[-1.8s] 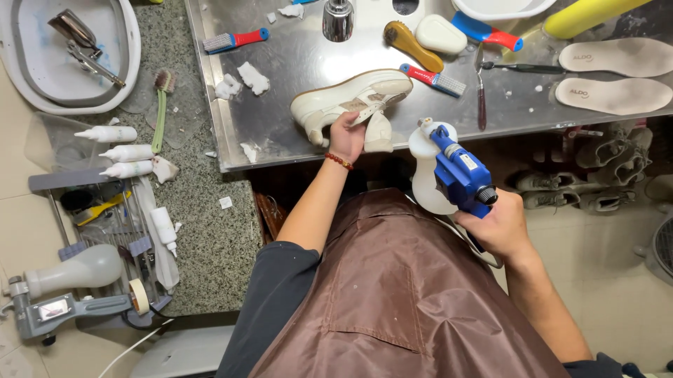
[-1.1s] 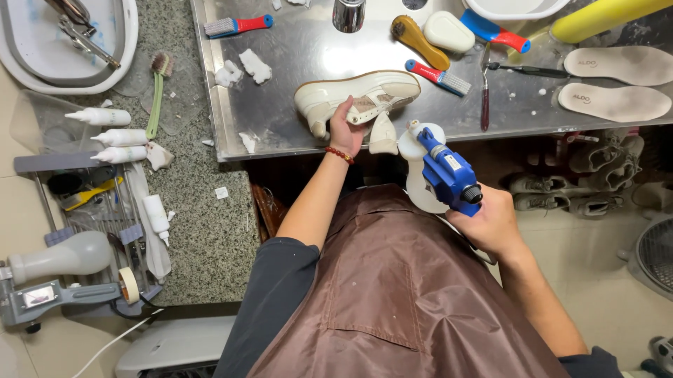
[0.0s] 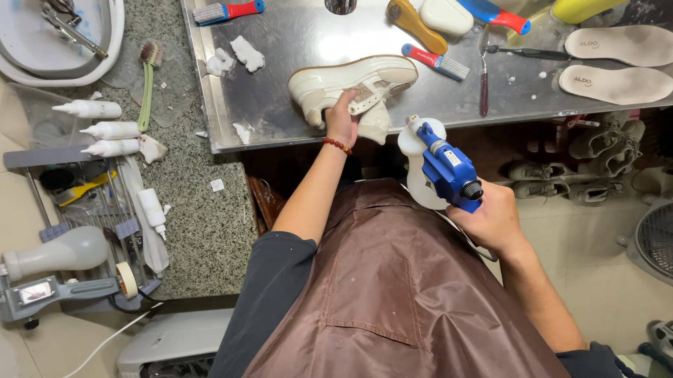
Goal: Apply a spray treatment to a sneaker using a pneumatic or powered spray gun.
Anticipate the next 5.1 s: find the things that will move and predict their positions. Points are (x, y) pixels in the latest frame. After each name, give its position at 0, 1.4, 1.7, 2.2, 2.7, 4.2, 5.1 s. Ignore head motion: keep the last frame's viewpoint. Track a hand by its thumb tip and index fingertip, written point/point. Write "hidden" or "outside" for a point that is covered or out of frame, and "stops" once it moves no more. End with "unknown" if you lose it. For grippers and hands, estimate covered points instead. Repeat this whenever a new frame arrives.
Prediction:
cream platform sneaker: (351, 83) (352, 84) (349, 87) (333, 88) (336, 81) stops
blue spray gun with white bottle: (446, 169) (452, 166) (455, 165) (449, 168) (436, 171) stops
left hand: (351, 91)/(356, 87) (339, 87)/(354, 82) (337, 97)/(347, 90) (327, 106)/(337, 118) (336, 102)/(341, 103) (333, 93)/(337, 88) (332, 91)/(335, 87)

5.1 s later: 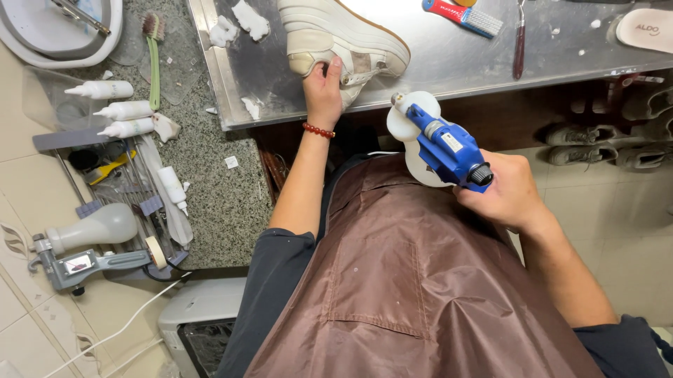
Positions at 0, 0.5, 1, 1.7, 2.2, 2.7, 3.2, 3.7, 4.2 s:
blue spray gun with white bottle: (446, 149) (451, 144) (469, 139) (473, 139) (448, 145) stops
left hand: (337, 58)/(342, 52) (338, 55)/(343, 55) (352, 72)/(349, 57) (306, 55)/(330, 41) (317, 55)/(337, 56) (323, 61)/(339, 91) (329, 61)/(340, 92) stops
right hand: (460, 190)/(459, 168) (463, 187)/(464, 166) (473, 183)/(475, 162) (475, 183)/(477, 167) (466, 189)/(460, 162) (462, 186)/(459, 162) (459, 187)/(455, 164) (458, 188)/(455, 166) (462, 188)/(462, 170)

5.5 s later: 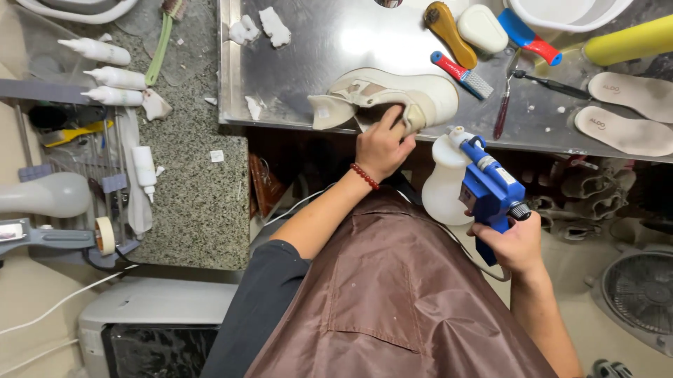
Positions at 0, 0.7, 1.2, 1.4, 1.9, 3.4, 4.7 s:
cream platform sneaker: (391, 97) (386, 104) (356, 77) (345, 72) (345, 77) stops
blue spray gun with white bottle: (485, 187) (480, 188) (464, 186) (454, 184) (452, 188) (458, 188) (463, 182)
left hand: (412, 133)/(406, 124) (390, 124)/(396, 131) (366, 107)/(372, 120) (356, 100)/(366, 111) (356, 101)/(368, 109) (359, 105)/(367, 121) (353, 107)/(365, 115)
right hand: (476, 225)/(475, 204) (476, 229)/(476, 214) (466, 225)/(466, 205) (465, 225)/(466, 204) (462, 226)/(464, 204) (471, 228)/(470, 206) (470, 222)/(471, 204)

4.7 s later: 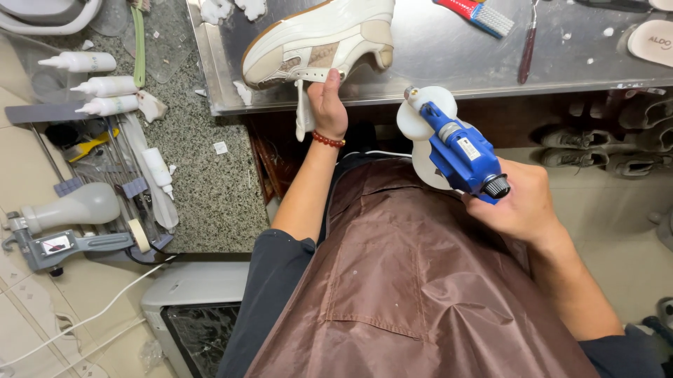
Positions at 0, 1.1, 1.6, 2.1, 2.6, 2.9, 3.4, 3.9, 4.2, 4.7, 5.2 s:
cream platform sneaker: (319, 42) (303, 39) (302, 38) (304, 39) (306, 40) (309, 41) (304, 41) (308, 28) outside (318, 12) (318, 12)
blue spray gun with white bottle: (459, 152) (457, 156) (450, 153) (453, 150) (446, 159) (452, 152) (455, 148) (473, 134) (463, 127) (403, 143) (200, 242)
left hand: (333, 75)/(350, 81) (316, 55)/(333, 72) (330, 53)/(347, 74) (329, 55)/(349, 70) (334, 58)/(351, 60) (338, 64)/(350, 55) (336, 65)/(346, 56) (325, 27)/(335, 34) outside (278, 38)/(275, 34) (228, 290)/(223, 292)
right hand: (469, 196)/(469, 176) (463, 199)/(465, 178) (456, 195)/(462, 177) (459, 194)/(465, 174) (460, 199)/(463, 177) (459, 194)/(462, 173) (463, 190)/(467, 170) (472, 179)/(476, 158) (466, 177)/(472, 161) (421, 186)/(417, 167) (236, 250)/(226, 233)

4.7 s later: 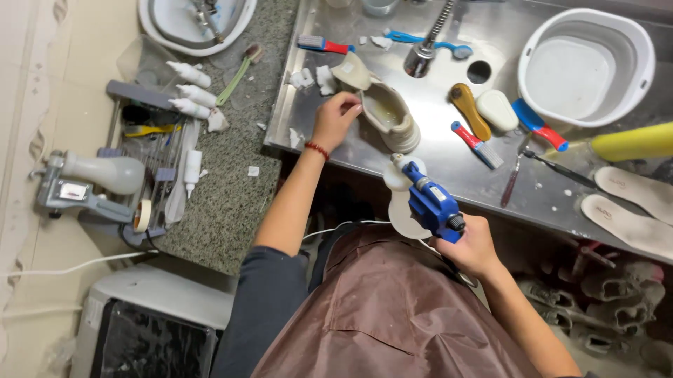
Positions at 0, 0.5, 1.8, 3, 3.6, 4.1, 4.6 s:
cream platform sneaker: (379, 106) (379, 106) (389, 95) (381, 112) (382, 114) stops
blue spray gun with white bottle: (429, 204) (224, 230) (468, 215) (442, 199) (443, 200) (454, 192) (451, 197)
left hand: (359, 107)/(357, 105) (216, 292)/(209, 293) (407, 110)/(404, 119) (383, 113)/(361, 94) (382, 115)/(361, 98) (381, 117)/(361, 99) (384, 121)/(362, 104)
right hand: (434, 242)/(434, 226) (250, 250)/(248, 232) (454, 249)/(457, 236) (445, 234)/(447, 216) (448, 234)/(452, 215) (454, 225)/(455, 207) (448, 229)/(452, 212)

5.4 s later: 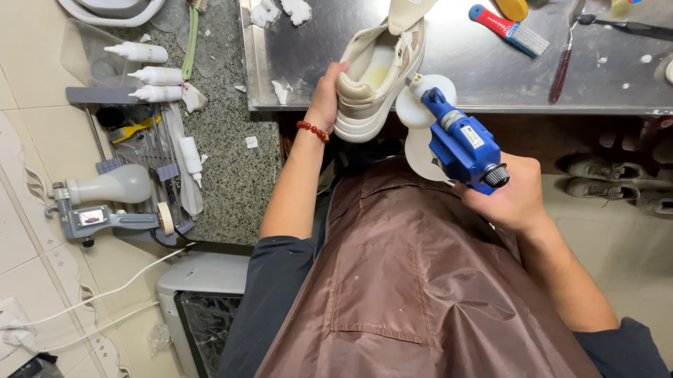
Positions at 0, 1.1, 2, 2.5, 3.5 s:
cream platform sneaker: (379, 71) (379, 70) (378, 71) (381, 71) (357, 57)
blue spray gun with white bottle: (460, 143) (451, 137) (449, 137) (450, 134) (448, 128)
left hand: (340, 63)/(360, 73) (345, 54)/(362, 74) (351, 56)/(359, 82) (353, 58)/(358, 84) (338, 70)/(325, 58)
right hand: (461, 186)/(467, 172) (455, 185)/(456, 163) (454, 181)/(454, 155) (456, 179)/(455, 156) (454, 174)/(458, 154)

